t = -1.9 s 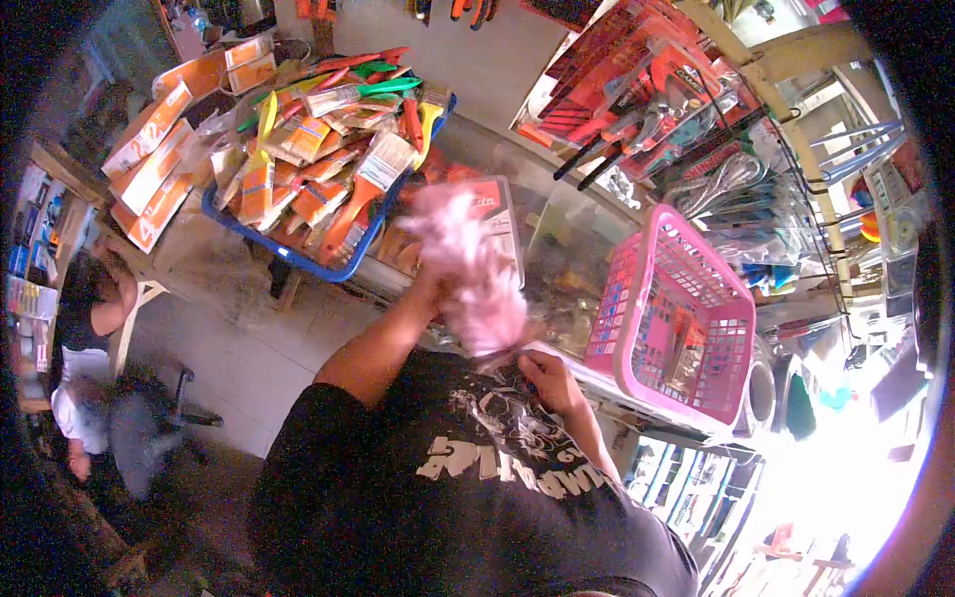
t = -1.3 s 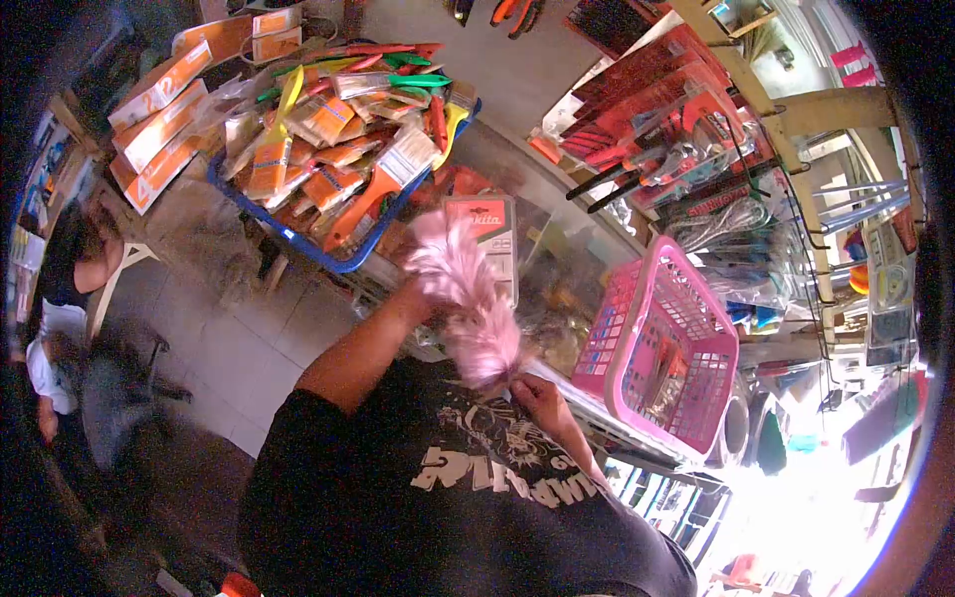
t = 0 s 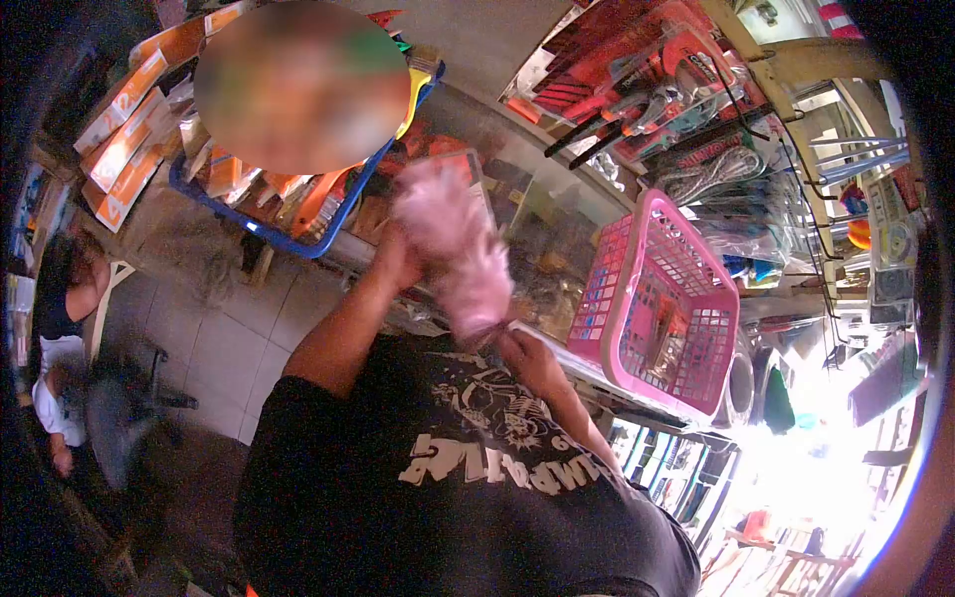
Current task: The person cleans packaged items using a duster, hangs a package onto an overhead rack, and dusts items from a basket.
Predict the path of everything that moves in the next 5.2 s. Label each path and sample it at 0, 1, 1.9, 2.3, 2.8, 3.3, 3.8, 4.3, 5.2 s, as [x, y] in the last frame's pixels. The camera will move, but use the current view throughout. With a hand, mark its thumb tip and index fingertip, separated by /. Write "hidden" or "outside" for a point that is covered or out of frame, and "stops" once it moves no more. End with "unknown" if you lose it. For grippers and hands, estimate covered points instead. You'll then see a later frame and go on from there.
pink feather duster: [460, 257] [474, 245] [488, 240] [501, 235] [468, 241] [461, 255] [451, 257] [443, 258] [477, 230]
left hand: [413, 195]/[447, 189] [406, 191]/[453, 188] [398, 186]/[449, 185] [393, 188]/[450, 186] [395, 191]/[442, 190] [401, 194]/[442, 194] [414, 192]/[453, 188] [403, 186]/[441, 185] [402, 185]/[455, 189]

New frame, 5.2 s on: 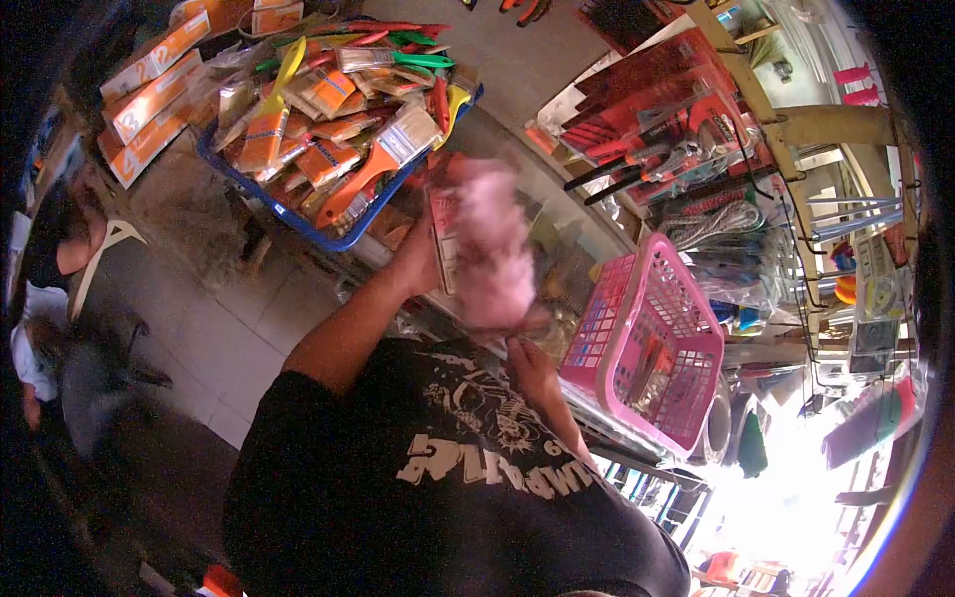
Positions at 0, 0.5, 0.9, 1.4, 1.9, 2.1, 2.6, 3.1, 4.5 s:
pink feather duster: [491, 251] [497, 254] [477, 269] [500, 261] [489, 259] [513, 254] [494, 254] [479, 255] [521, 266]
left hand: [432, 196]/[480, 208] [436, 197]/[478, 208] [445, 219]/[468, 207] [436, 198]/[482, 207] [434, 199]/[482, 211] [434, 195]/[486, 207] [435, 194]/[476, 198] [427, 198]/[466, 205] [425, 190]/[475, 204]

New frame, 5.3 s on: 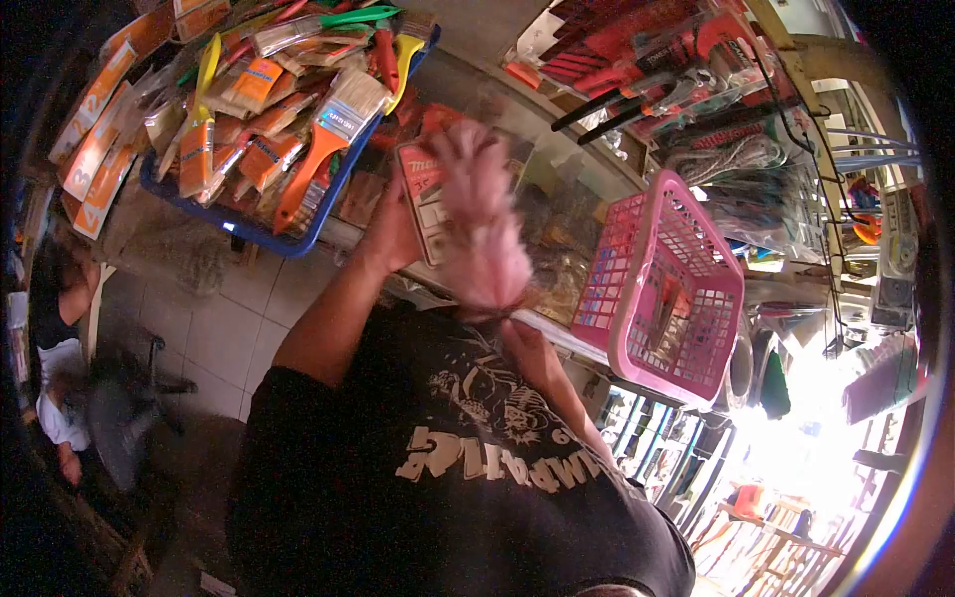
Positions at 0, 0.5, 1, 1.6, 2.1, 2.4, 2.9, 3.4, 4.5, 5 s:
pink feather duster: [480, 227] [485, 229] [499, 230] [442, 240] [436, 241] [442, 242] [464, 229] [479, 219] [468, 233] [473, 224]
left hand: [395, 161]/[454, 162] [403, 160]/[456, 161] [397, 165]/[452, 165] [408, 183]/[447, 175] [397, 172]/[438, 165] [402, 184]/[439, 173] [392, 164]/[447, 163] stops

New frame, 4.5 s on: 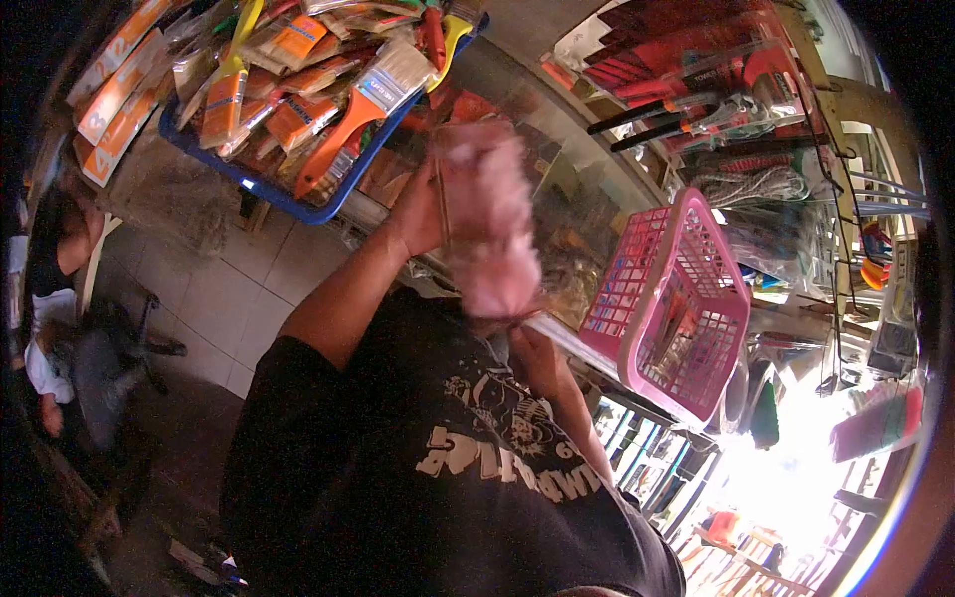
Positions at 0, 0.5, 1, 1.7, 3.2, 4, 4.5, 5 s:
pink feather duster: [491, 224] [498, 216] [518, 213] [484, 226] [524, 230] [489, 241] [505, 245] [520, 240]
red and white Makita package: [475, 190] [477, 193] [476, 190] [479, 187] [506, 209] [510, 208] [491, 206] [499, 205]
left hand: [441, 146]/[488, 153] [434, 146]/[486, 153] [436, 142]/[491, 155] [437, 150]/[486, 155] [486, 160]/[530, 173] [477, 168]/[514, 177] [467, 179]/[504, 165] [479, 184]/[505, 185]
right hand: [517, 331]/[516, 338] [516, 327]/[515, 327] [525, 322]/[524, 321] [536, 325]/[532, 321] [539, 336]/[537, 325] [533, 344]/[526, 329] [536, 346]/[529, 337] [541, 339]/[530, 328]

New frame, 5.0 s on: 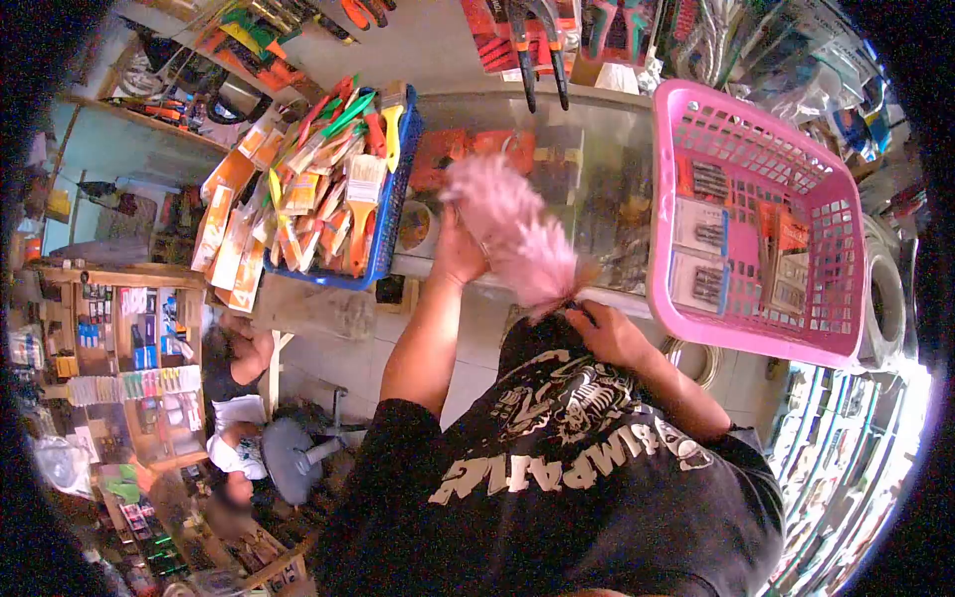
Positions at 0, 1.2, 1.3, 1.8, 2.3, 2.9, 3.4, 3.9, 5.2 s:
pink feather duster: [515, 236] [509, 239] [501, 247] [525, 236] [521, 229] [515, 226] [522, 220] [521, 219] [461, 228]
red and white Makita package: [497, 216] [495, 219] [502, 219] [501, 220] [500, 218] [495, 215] [492, 215] [490, 217] [424, 175]
left hand: [466, 211]/[495, 197] [452, 205]/[489, 199] [453, 201]/[490, 195] [484, 225]/[495, 193] [474, 219]/[497, 196] [447, 197]/[493, 188] [439, 200]/[488, 183] [459, 214]/[498, 198] [369, 168]/[440, 139]
right hand: [572, 316]/[573, 309] [569, 321]/[569, 312] [568, 323]/[567, 313] [574, 323]/[575, 323] [575, 315]/[576, 318] [572, 305]/[578, 302] [572, 306]/[574, 301] [578, 306]/[580, 307] [553, 313]/[553, 321]

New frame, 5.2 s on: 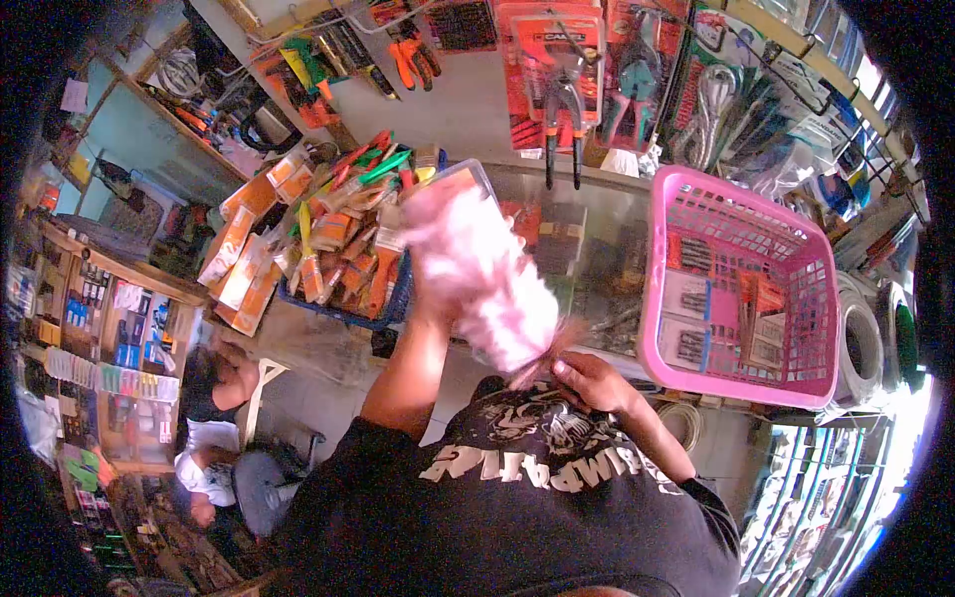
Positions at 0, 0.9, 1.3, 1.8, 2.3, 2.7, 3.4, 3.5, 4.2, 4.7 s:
pink feather duster: [480, 284] [406, 284] [430, 245] [417, 260] [402, 281] [428, 242] [403, 280] [438, 237] [418, 270] [411, 277]
red and white Makita package: [461, 231] [385, 238] [373, 239] [372, 231] [382, 232] [372, 236] [377, 234] [371, 239] [376, 235] [380, 235]
left hand: [417, 217]/[476, 202] [343, 249]/[381, 224] [335, 235]/[371, 214] [334, 228]/[384, 203] [347, 226]/[394, 207] [325, 233]/[369, 203] [342, 226]/[392, 206] [329, 231]/[376, 203] [337, 231]/[379, 203] [348, 222]/[396, 203]
right hand: [556, 363]/[553, 372] [467, 337]/[478, 349] [468, 335]/[480, 346] [469, 331]/[481, 343] [465, 334]/[478, 339] [470, 327]/[482, 343] [472, 335]/[486, 351] [474, 332]/[487, 351] [476, 345]/[486, 344] [479, 340]/[491, 347]

